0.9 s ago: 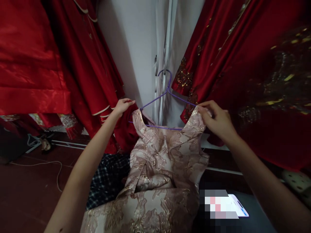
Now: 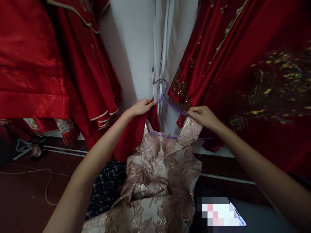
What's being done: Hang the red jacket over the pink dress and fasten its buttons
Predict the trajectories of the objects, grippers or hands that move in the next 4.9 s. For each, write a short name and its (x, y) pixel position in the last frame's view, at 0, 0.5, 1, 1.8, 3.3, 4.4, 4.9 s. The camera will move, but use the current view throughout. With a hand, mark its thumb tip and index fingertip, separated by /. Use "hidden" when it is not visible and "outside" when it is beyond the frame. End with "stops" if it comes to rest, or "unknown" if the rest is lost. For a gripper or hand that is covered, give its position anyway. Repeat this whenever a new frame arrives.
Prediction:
red jacket with floral clasps: (132, 136) (131, 136) (131, 136) (157, 122) (161, 127) (163, 128) (163, 129)
pink brocade dress: (159, 183) (158, 184) (158, 185) (152, 196) stops
left hand: (159, 102)/(151, 110) (155, 111)/(154, 112) (153, 111)/(155, 114) (154, 107)/(151, 111) (151, 127)/(150, 121) (157, 140)/(156, 139) (160, 142)/(161, 141)
right hand: (184, 112)/(192, 120) (161, 125)/(159, 128) (159, 125)/(159, 131) (185, 106)/(182, 103) (166, 134)/(166, 130) (165, 139)/(160, 133) (164, 138)/(158, 131)

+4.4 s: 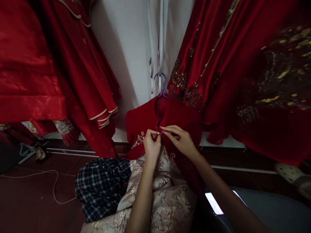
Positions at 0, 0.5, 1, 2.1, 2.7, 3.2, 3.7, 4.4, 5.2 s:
left hand: (159, 136)/(157, 134) (162, 138)/(163, 136) (161, 137)/(162, 136) (160, 131)/(162, 129) (146, 152)/(146, 142) (150, 142)/(152, 139) (168, 156)/(166, 140) (143, 141)/(140, 134) (145, 138)/(143, 134)
right hand: (167, 134)/(161, 128) (166, 133)/(160, 127) (165, 135)/(160, 127) (162, 129)/(159, 122) (171, 155)/(173, 140) (171, 147)/(171, 145) (168, 134)/(169, 130) (157, 141)/(152, 139) (147, 137)/(147, 134)

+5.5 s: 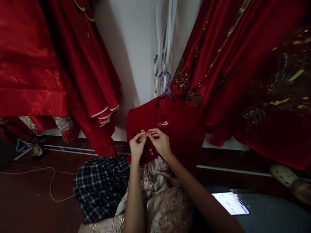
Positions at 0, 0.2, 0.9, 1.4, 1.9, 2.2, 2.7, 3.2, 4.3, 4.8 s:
left hand: (147, 136)/(146, 133) (146, 137)/(145, 133) (150, 148)/(146, 145) (149, 154)/(147, 148) (149, 150)/(150, 148) (149, 153)/(151, 151) (151, 151)/(152, 152) (150, 152)/(153, 154) (145, 151)/(147, 150) (150, 156)/(151, 151)
right hand: (150, 135)/(149, 131) (150, 135)/(148, 132) (161, 155)/(161, 152) (162, 155)/(163, 153) (164, 139)/(169, 137) (154, 148)/(157, 146) (154, 149)/(154, 148) (154, 150)/(153, 148) (158, 156)/(158, 154) (154, 154)/(156, 152)

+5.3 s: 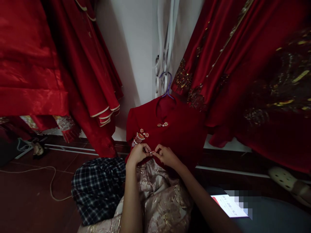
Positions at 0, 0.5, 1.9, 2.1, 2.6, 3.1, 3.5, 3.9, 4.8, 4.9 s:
left hand: (152, 156)/(150, 152) (152, 154)/(150, 152) (153, 153)/(152, 151) (149, 143)/(149, 141) (144, 136)/(145, 135) (147, 136)/(148, 135) (149, 135)/(145, 134) (166, 126)/(164, 124) (158, 119)/(158, 115) (154, 118)/(154, 111)
right hand: (154, 154)/(155, 153) (155, 153)/(156, 152) (155, 152)/(156, 152) (156, 151)/(158, 151) (163, 161)/(164, 160) (163, 162)/(163, 161) (164, 164)/(167, 163) (169, 161)/(172, 161) (161, 116)/(164, 111) (157, 115)/(169, 111)

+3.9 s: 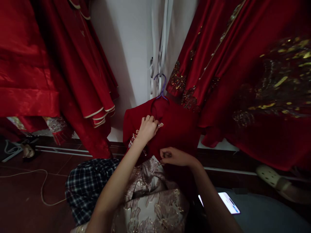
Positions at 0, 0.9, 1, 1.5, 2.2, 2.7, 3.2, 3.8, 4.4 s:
red jacket with floral clasps: (162, 131) (164, 132) (166, 131) (166, 115) (120, 152) stops
pink brocade dress: (152, 193) (152, 193) (152, 193) (152, 193) (158, 180) (158, 178) (155, 187) (158, 186) (159, 186)
left hand: (160, 127)/(158, 125) (152, 120)/(152, 116) (148, 119)/(148, 112) (127, 112)/(128, 110) unknown
right hand: (163, 162)/(165, 162) (154, 118)/(158, 112) (151, 116)/(163, 112) (184, 117)/(191, 120) (191, 116)/(187, 113) (199, 115)/(198, 114) (191, 136)/(189, 134) (199, 127)/(199, 125) (204, 122)/(203, 121)

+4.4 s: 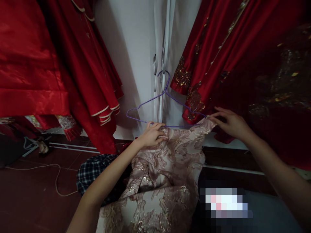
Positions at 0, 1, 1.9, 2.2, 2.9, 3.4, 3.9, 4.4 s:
red jacket with floral clasps: (123, 147) (123, 147) (123, 147) (124, 143) (128, 130) (136, 129) (140, 124) (133, 123)
pink brocade dress: (163, 181) (163, 178) (164, 176) (164, 174) (165, 177) (164, 175) (165, 175) (163, 176)
left hand: (166, 139)/(165, 138) (129, 121)/(130, 121) (132, 124)/(135, 124) unknown
right hand: (211, 119)/(209, 118) (196, 108)/(196, 107) (197, 108)/(195, 108) (196, 108)/(195, 108) (199, 107)/(198, 108) (196, 109)/(196, 109) (181, 107)/(191, 110) (159, 124)/(158, 127)

